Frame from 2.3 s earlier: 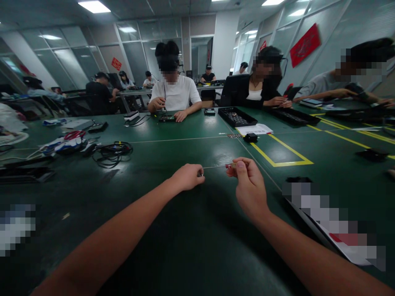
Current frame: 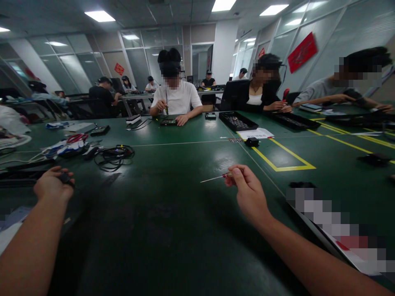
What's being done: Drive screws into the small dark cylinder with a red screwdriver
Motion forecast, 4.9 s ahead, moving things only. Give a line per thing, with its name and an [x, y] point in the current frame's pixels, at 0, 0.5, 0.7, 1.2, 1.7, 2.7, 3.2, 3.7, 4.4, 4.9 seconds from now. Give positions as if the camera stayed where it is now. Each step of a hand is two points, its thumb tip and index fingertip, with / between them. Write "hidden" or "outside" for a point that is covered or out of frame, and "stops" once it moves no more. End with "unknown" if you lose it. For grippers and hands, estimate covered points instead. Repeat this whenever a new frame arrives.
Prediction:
small dark cylinder: [65, 178] [66, 178] [66, 178] [69, 177] [108, 168] [193, 176] [198, 180] stops

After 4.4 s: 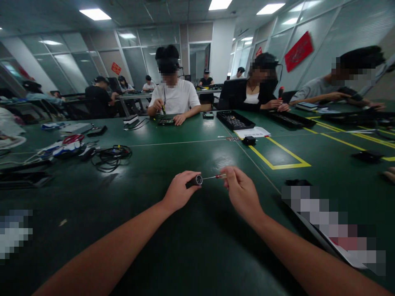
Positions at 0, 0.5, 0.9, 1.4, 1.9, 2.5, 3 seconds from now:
red screwdriver: [218, 176] [219, 178] [218, 176] [218, 174] [225, 172] [237, 164] [239, 164]
small dark cylinder: [195, 181] [195, 181] [195, 181] [195, 180] [195, 179] [203, 172] hidden
left hand: [200, 186]/[203, 174] [200, 186]/[203, 173] [199, 186]/[202, 173] [199, 186]/[202, 173] [197, 184]/[202, 171] [205, 177]/[208, 169] [223, 173]/[219, 172]
right hand: [226, 167]/[219, 174] [226, 168]/[219, 171] [226, 167]/[221, 170] [224, 169]/[221, 169] [232, 164]/[229, 169] [253, 160]/[244, 161] [255, 161]/[247, 161]

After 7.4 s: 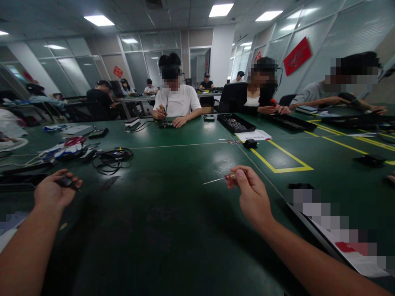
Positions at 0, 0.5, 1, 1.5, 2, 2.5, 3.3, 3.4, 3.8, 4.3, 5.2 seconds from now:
red screwdriver: [227, 177] [226, 178] [226, 178] [227, 180] [227, 170] [225, 175] [223, 180] [223, 176] [220, 179] [220, 179] [220, 182]
small dark cylinder: [67, 182] [68, 183] [68, 181] [69, 182] [72, 181] [139, 176] [199, 189] [198, 186] stops
left hand: [66, 178]/[65, 172] [70, 179]/[67, 172] [70, 179]/[66, 172] [72, 177]/[66, 172] [75, 178]/[73, 173] [141, 175]/[144, 165] [201, 194]/[207, 184] [201, 192]/[205, 181] [201, 190]/[204, 178] stops
right hand: [237, 169]/[231, 172] [237, 169]/[230, 172] [236, 169]/[229, 172] [235, 169]/[229, 172] [232, 171]/[230, 168] [222, 178]/[222, 182] [227, 175]/[224, 174] [228, 174]/[226, 172] [224, 176]/[222, 174] [225, 177]/[222, 175] [226, 175]/[218, 177]

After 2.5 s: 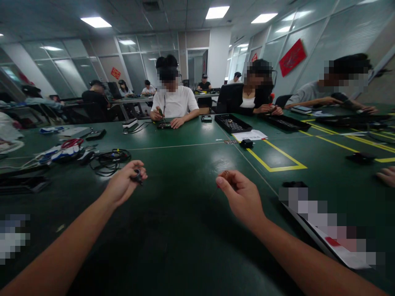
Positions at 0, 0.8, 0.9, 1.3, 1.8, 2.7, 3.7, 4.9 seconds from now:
red screwdriver: [221, 174] [219, 179] [219, 175] [216, 178] stops
small dark cylinder: [137, 177] [196, 189] [195, 186] stops
left hand: [139, 176]/[141, 166] [198, 193]/[204, 184] [198, 192]/[202, 181] [198, 189]/[201, 177] stops
right hand: [217, 178]/[218, 181] [222, 174]/[220, 173] [224, 173]/[221, 172] [220, 176]/[218, 174] [220, 176]/[218, 175] stops

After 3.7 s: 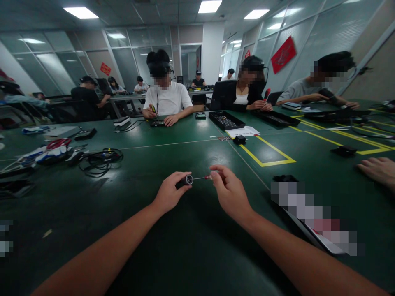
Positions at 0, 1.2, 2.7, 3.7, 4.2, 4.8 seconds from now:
right hand: [213, 172]/[207, 172] [213, 170]/[209, 174] [215, 168]/[213, 172] [212, 170]/[208, 176] [219, 166]/[217, 172] [217, 167]/[213, 171]

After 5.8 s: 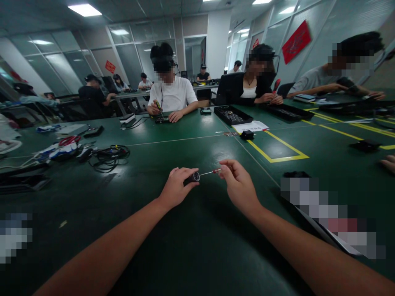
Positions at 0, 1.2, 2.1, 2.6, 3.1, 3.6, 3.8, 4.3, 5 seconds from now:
right hand: [221, 164]/[217, 165] [223, 163]/[217, 169] [222, 165]/[217, 164] [222, 164]/[220, 161] [224, 164]/[220, 162] [222, 164]/[218, 164] [229, 160]/[224, 165] [224, 162]/[220, 166] [217, 168]/[214, 168]

